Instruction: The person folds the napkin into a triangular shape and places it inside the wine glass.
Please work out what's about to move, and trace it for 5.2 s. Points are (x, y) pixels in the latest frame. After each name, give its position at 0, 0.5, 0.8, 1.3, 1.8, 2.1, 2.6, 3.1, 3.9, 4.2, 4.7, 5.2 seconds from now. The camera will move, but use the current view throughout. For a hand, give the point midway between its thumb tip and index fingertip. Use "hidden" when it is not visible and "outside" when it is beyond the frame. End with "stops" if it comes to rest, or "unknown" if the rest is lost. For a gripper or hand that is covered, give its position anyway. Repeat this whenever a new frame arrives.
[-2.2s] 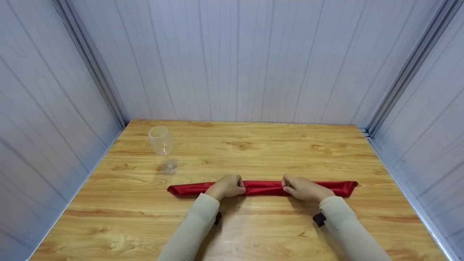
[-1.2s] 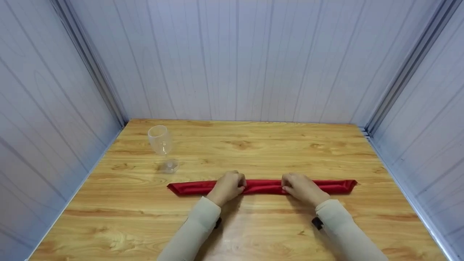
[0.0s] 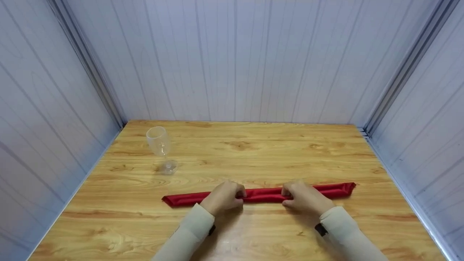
left hand: (241, 197) (242, 191) (240, 191) (239, 189) (239, 189) (239, 189) (240, 188) (243, 187) (255, 193) (253, 192) (253, 188) (254, 187)
right hand: (281, 200) (281, 197) (281, 196) (282, 195) (279, 189) (279, 188) (279, 189) (278, 187) (274, 190) (275, 190) (273, 189) (270, 189)

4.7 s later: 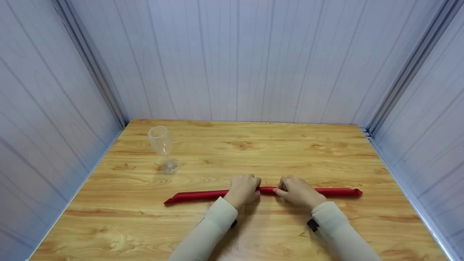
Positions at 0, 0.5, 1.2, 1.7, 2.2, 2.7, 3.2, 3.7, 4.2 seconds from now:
red cloth napkin: (267, 191) (268, 188) (266, 181) (265, 164) (266, 152) (267, 146) (269, 135) (275, 143) (269, 154)
left hand: (254, 188) (255, 187) (256, 180) (256, 163) (255, 155) (255, 148) (259, 137) (264, 128) (266, 129)
right hand: (275, 190) (272, 189) (269, 184) (268, 167) (272, 157) (270, 152) (271, 143) (274, 132) (273, 132)

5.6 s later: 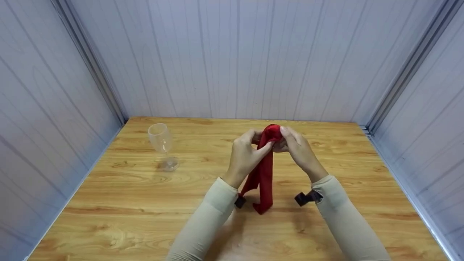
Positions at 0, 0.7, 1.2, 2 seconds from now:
right hand: (274, 130) (267, 145) (257, 153) (267, 146)

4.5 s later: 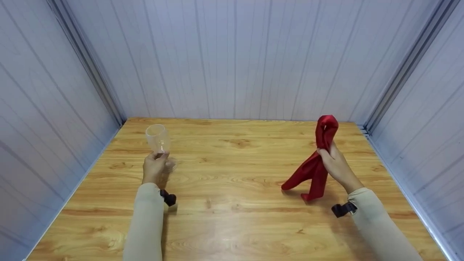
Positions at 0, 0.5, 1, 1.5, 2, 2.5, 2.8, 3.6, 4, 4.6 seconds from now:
clear wine glass: (160, 145) (161, 146) (168, 146) (188, 148) (220, 152) (242, 162) (254, 164) (259, 167) stops
left hand: (165, 150) (165, 151) (172, 152) (191, 156) (221, 162) (242, 170) (252, 174) (259, 176) (259, 176) (249, 165)

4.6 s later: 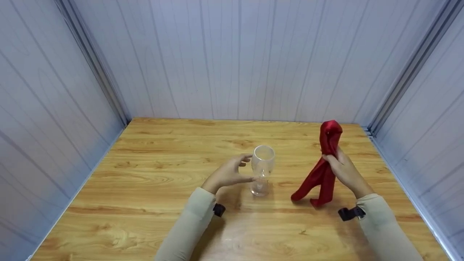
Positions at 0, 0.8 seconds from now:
left hand: (253, 166) (263, 149)
right hand: (321, 147) (312, 156)

